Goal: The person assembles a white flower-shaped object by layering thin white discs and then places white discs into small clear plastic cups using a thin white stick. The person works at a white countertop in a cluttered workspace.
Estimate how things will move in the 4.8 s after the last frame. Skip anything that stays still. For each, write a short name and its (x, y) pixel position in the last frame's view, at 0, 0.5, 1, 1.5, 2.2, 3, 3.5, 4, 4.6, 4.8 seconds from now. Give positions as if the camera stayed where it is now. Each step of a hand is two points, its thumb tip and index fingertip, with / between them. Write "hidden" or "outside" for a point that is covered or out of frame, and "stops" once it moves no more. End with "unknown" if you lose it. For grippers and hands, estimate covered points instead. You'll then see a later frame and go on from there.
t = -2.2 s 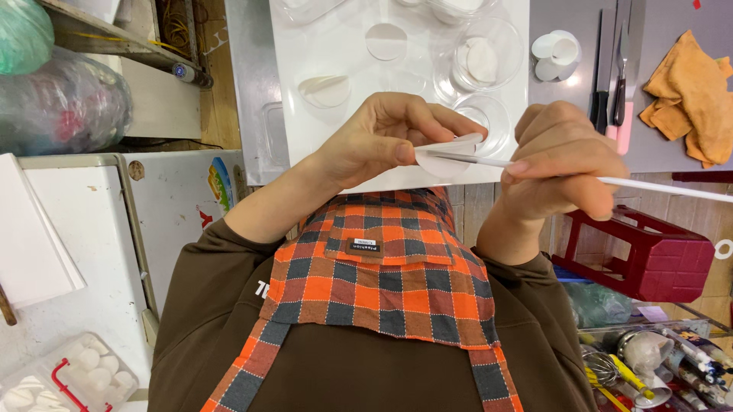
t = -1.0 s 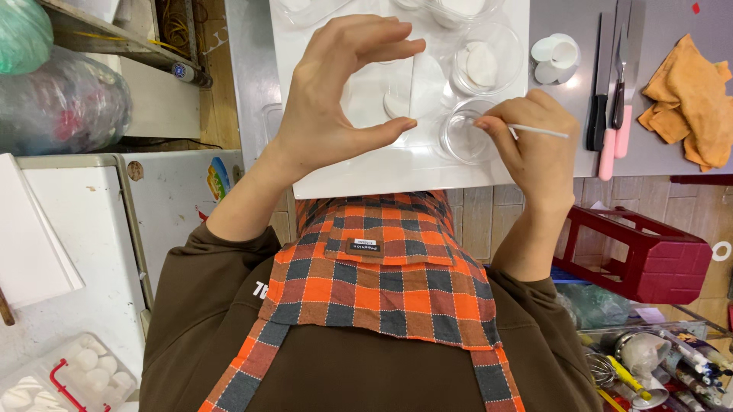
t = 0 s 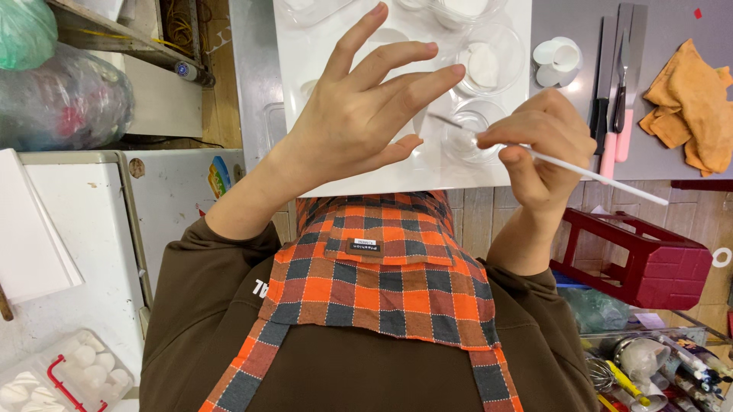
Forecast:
thin white brush: (547, 159) (543, 162) (486, 150) (506, 154) (544, 148) (511, 140) (519, 132) (527, 134) (541, 158) (522, 161)
layered white disc flower: (431, 112) (433, 111) (441, 173) (449, 144) (490, 136) (443, 129) (446, 116) (452, 119) (449, 151) (443, 153)
thin white disc: (390, 38) (390, 38) (390, 38) (390, 38) (401, 45) (439, 100) (447, 111) (452, 116) hidden hidden
left hand: (397, 134)/(448, 77) (401, 133)/(448, 75) (417, 193)/(436, 140) (387, 150)/(401, 97) (377, 53)/(395, 32) (423, 112)/(412, 118) (430, 116)/(424, 119) (448, 149)/(435, 132) (434, 148)/(422, 110) (431, 150)/(402, 112)
right hand: (498, 148)/(485, 136) (496, 151)/(484, 144) (471, 187)/(455, 166) (463, 143)/(467, 139) (509, 141)/(511, 139) (459, 128)/(487, 131) (461, 118)/(490, 129) (463, 126)/(490, 141) (452, 151)/(480, 167) (447, 150)/(476, 159)

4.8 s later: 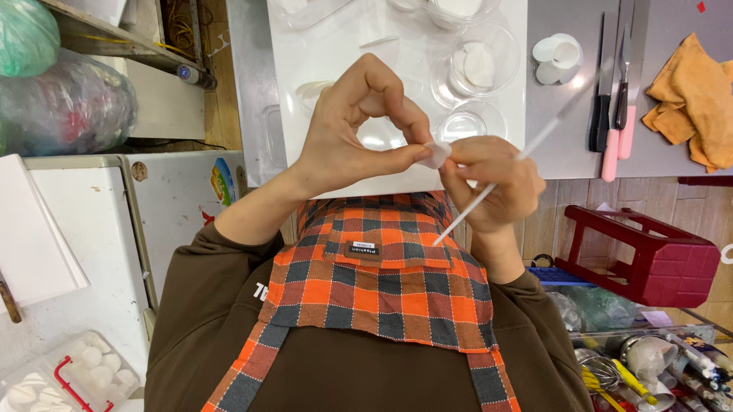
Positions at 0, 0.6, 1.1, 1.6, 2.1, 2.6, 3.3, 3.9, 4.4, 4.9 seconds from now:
thin white brush: (514, 161) (512, 127) (519, 114) (520, 112) (521, 118) (537, 118) (534, 128) (525, 128) (526, 127) (543, 117)
layered white disc flower: (435, 154) (435, 150) (384, 146) stops
folded white disc cluster: (312, 93) (312, 93) (312, 93) (312, 93) (324, 86) (318, 88) (371, 26) (369, 33) hidden hidden
folded white disc: (380, 48) (380, 48) (380, 48) (380, 48) (380, 48) (380, 48) (386, 27) (383, 36) hidden hidden
left hand: (423, 152)/(392, 116) (416, 152)/(416, 139) (375, 142)/(379, 130) (320, 96)/(324, 77) (330, 94)/(317, 96) (323, 95)/(317, 94) (375, 18)/(379, 3) (375, 25)/outside unknown
right hand: (440, 151)/(468, 161) (438, 143)/(457, 136) (469, 122)/(477, 114) (473, 119)/(479, 114) (537, 140)/(501, 91) (547, 137)/(519, 87) (535, 137)/(507, 98) (517, 125)/(496, 98) (517, 121)/(497, 97) (542, 125)/(514, 81)

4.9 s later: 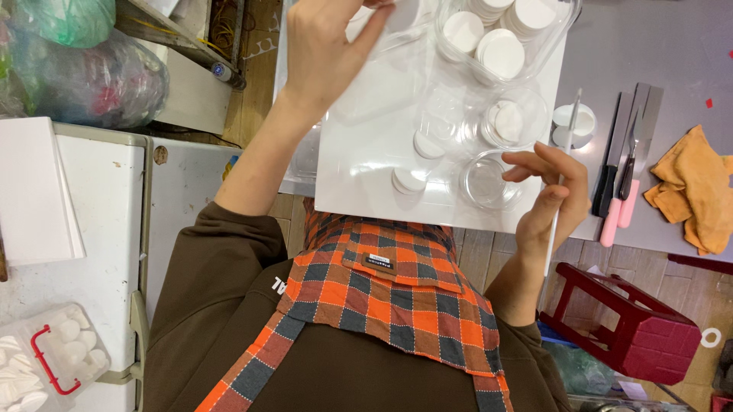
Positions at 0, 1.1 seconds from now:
left hand: (386, 6)/outside (385, 61)/(391, 39)
right hand: (561, 191)/(538, 147) (546, 179)/(561, 165)

